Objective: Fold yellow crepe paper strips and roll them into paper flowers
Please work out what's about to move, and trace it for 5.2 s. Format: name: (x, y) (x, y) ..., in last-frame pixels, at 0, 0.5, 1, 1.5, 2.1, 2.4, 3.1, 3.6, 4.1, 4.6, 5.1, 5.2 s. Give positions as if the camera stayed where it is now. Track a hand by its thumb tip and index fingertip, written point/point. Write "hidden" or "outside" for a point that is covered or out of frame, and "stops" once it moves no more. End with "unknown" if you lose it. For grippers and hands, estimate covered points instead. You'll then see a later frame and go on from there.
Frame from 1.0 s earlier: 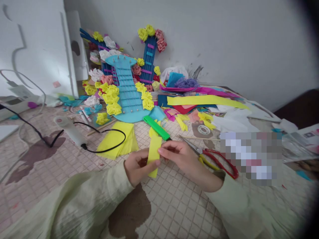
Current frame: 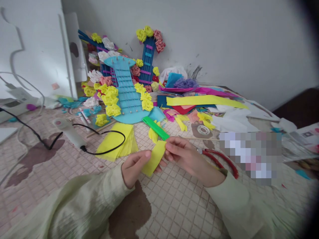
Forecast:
yellow crepe paper strip: (155, 158) (155, 169) (155, 171) (157, 172) (151, 166) (153, 171) (154, 172) (157, 175) (152, 174) (152, 175) stops
left hand: (153, 152)/(163, 163) (152, 156)/(165, 166) (154, 157)/(166, 168) (159, 166)/(159, 165) (156, 158)/(151, 151) (154, 156)/(156, 157) (154, 153)/(153, 158) (155, 155)/(154, 161) (158, 160)/(155, 159) (161, 162)/(157, 161) (160, 162)/(159, 166) (160, 162)/(159, 166)
right hand: (166, 144)/(166, 148) (163, 152)/(161, 155) (164, 152)/(162, 153) (159, 153)/(159, 155) (158, 155)/(161, 160) (158, 153)/(161, 156) (163, 152)/(162, 151) (160, 159)/(157, 159) (160, 153)/(157, 152) (156, 154)/(155, 159) (157, 155)/(155, 157) (157, 154)/(154, 156)

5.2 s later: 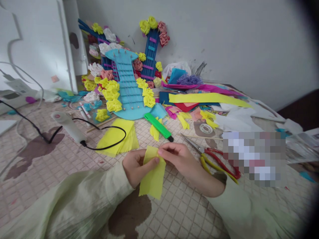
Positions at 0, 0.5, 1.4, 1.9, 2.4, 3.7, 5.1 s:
yellow crepe paper strip: (153, 174) (152, 173) (150, 173) (148, 169) (148, 166) hidden (148, 168)
left hand: (161, 159)/(161, 164) (161, 159)/(160, 166) (160, 158)/(159, 165) (156, 154)/(155, 161) (157, 153)/(155, 158) unknown
right hand: (159, 151)/(156, 154) (159, 151)/(156, 155) (159, 152)/(160, 162) (160, 154)/(159, 159) (190, 127)/(189, 121) (184, 125)/(168, 126) (156, 153)/(159, 160)

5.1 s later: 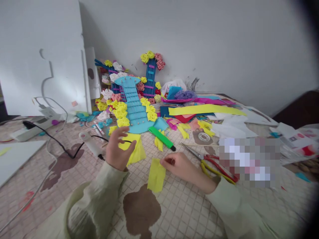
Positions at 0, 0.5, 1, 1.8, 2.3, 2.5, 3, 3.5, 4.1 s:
yellow crepe paper strip: (157, 175) (160, 168) (162, 174) (164, 180) (163, 179) (163, 179) (163, 183) stops
left hand: (135, 141)/(129, 131) (159, 159)/(158, 152) (163, 160)/(158, 160) (160, 163)/(158, 163) (162, 166)/(162, 162) (163, 165)/(162, 161) (164, 166)/(161, 162) stops
right hand: (162, 161)/(165, 167) (162, 155)/(164, 158) (164, 160)/(164, 162) (164, 161)/(164, 164) stops

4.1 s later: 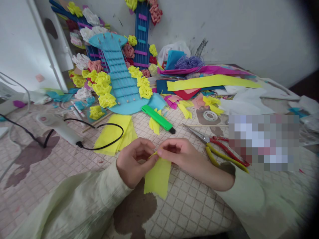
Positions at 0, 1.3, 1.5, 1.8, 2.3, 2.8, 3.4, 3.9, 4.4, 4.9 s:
yellow crepe paper strip: (158, 175) (159, 155) (158, 165) (156, 161) (157, 170) (157, 168) (157, 176) (156, 173) stops
left hand: (159, 156)/(155, 150) (159, 158)/(155, 157) (157, 160)/(157, 160) (158, 153)/(155, 158) (159, 154)/(154, 164) (160, 152)/(155, 159) (163, 158)/(155, 165) stops
right hand: (159, 152)/(157, 155) (166, 141)/(160, 137) (161, 156)/(157, 149) (160, 155)/(162, 159) (163, 149)/(162, 150) (165, 151)/(156, 153) (158, 153)/(157, 153) stops

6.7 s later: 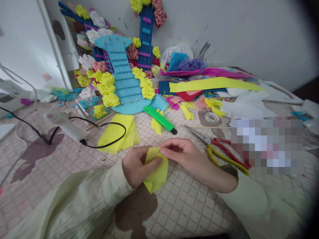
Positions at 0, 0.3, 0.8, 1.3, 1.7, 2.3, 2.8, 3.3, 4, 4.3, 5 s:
yellow crepe paper strip: (156, 171) (155, 169) (156, 170) (155, 170) (154, 170) (159, 172) (158, 172) (160, 175) (160, 174) (160, 174) (158, 152)
left hand: (163, 159)/(159, 163) (162, 157)/(158, 162) (163, 156)/(159, 163) (163, 155)/(160, 162) (163, 156)/(158, 163) (155, 154)/(156, 152) (155, 149)/(160, 152) (160, 155)/(161, 150) (160, 155)/(161, 148) (159, 154)/(158, 146) (158, 148)/(154, 151)
right hand: (161, 151)/(159, 151) (161, 151)/(159, 150) (161, 152)/(159, 152) (161, 154)/(159, 154) (160, 155)/(160, 156) (163, 153)/(164, 154) (163, 151)/(164, 153) (162, 152)/(161, 156) (162, 153)/(160, 157) (162, 152)/(160, 155) (172, 139)/(166, 136)

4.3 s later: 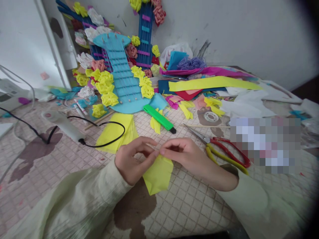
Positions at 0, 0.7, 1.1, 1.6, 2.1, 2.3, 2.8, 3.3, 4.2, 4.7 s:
yellow crepe paper strip: (159, 173) (157, 151) (156, 143) (160, 145) stops
left hand: (158, 153)/(157, 145) (157, 147)/(153, 150) (148, 140)/(151, 139) (156, 155)/(154, 152) (154, 153)/(153, 151) (152, 152)/(153, 153) (153, 150)/(150, 153) (153, 150)/(149, 153) (152, 150)/(148, 152) (152, 150)/(147, 150)
right hand: (161, 151)/(159, 155) (171, 138)/(165, 135) (172, 145)/(167, 146) (172, 150)/(169, 150) (172, 150)/(171, 152) (172, 150)/(171, 151) (172, 149)/(171, 151) (171, 148)/(173, 151) (171, 147)/(175, 152) (171, 148)/(169, 148)

